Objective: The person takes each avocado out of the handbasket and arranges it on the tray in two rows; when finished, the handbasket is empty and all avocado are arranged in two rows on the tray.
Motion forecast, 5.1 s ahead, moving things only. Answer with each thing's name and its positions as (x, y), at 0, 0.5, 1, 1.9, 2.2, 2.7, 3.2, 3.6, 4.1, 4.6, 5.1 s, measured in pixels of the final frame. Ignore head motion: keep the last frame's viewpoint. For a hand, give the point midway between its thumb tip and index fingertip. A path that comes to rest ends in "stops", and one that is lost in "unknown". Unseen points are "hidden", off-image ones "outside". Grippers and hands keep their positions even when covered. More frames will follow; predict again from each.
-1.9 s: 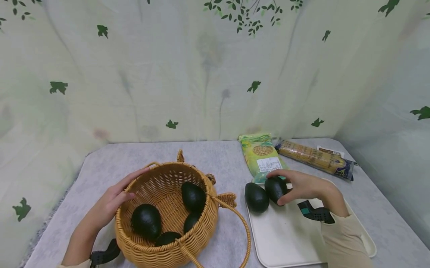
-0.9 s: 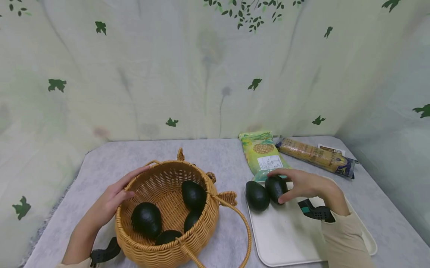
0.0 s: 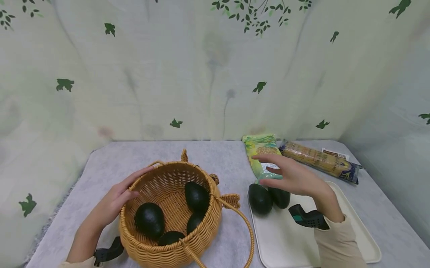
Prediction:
dark green avocado: (149, 220) (149, 220) (149, 220) (149, 220) (149, 220) (149, 220) (149, 221) (150, 224) (152, 227) stops
right hand: (249, 170) (216, 170) (186, 178) (154, 197) (148, 204) (136, 208) (141, 211) (145, 211) (147, 215) (148, 219) (150, 218)

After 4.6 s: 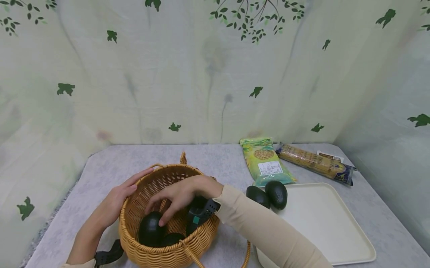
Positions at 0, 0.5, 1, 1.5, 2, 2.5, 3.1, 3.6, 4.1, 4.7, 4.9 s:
dark green avocado: (153, 229) (154, 229) (155, 227) (161, 224) (164, 222) (166, 221) (168, 216) (170, 215) (168, 217) (163, 215) (163, 214)
right hand: (148, 220) (150, 220) (153, 219) (159, 214) (151, 215) (152, 215) (154, 215) (158, 215) (155, 215) (151, 212) (149, 211)

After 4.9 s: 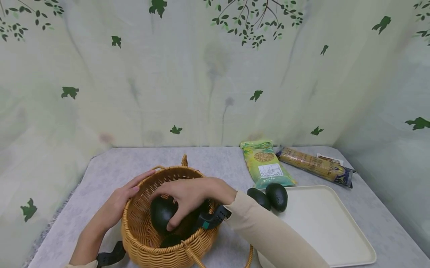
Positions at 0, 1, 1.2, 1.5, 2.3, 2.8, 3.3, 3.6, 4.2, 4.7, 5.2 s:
dark green avocado: (165, 214) (179, 202) (183, 202) (189, 206) (199, 205) (205, 207) (226, 202) (233, 204) (256, 192) (271, 187) (283, 184)
right hand: (152, 212) (166, 200) (170, 201) (176, 205) (191, 202) (199, 203) (219, 199) (226, 201) (250, 189) (266, 182) (277, 179)

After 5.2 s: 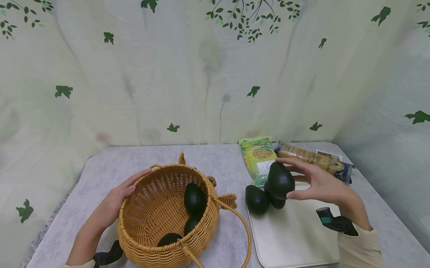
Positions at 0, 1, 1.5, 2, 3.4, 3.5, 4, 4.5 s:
dark green avocado: (281, 181) (297, 184) (298, 189) (297, 194) (303, 193) (304, 193) (301, 193) (296, 193)
right hand: (275, 177) (289, 180) (291, 185) (290, 187) (291, 186) (293, 186) (291, 186) (287, 186)

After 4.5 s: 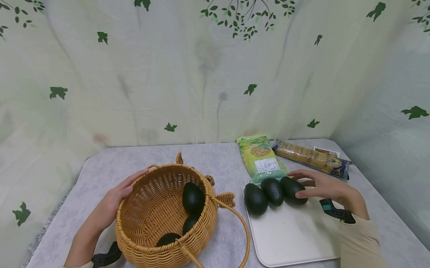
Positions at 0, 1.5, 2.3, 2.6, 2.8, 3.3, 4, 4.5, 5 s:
right hand: (285, 184) (285, 169) (235, 160) (213, 162) (198, 167) (167, 182) (148, 194) (149, 194) (149, 197)

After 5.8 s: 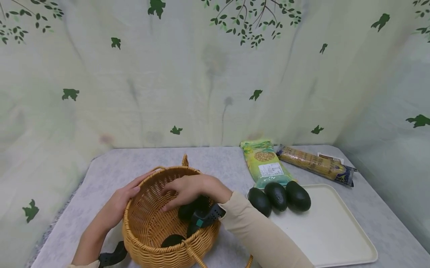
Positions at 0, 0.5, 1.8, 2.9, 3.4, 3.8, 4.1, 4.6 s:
dark green avocado: (192, 208) (188, 210) (180, 216) (176, 220) (177, 220) (176, 218) (173, 216) (171, 206)
right hand: (154, 202) (152, 203) (160, 212) (158, 218) (159, 220) (159, 218) (156, 214) (155, 203)

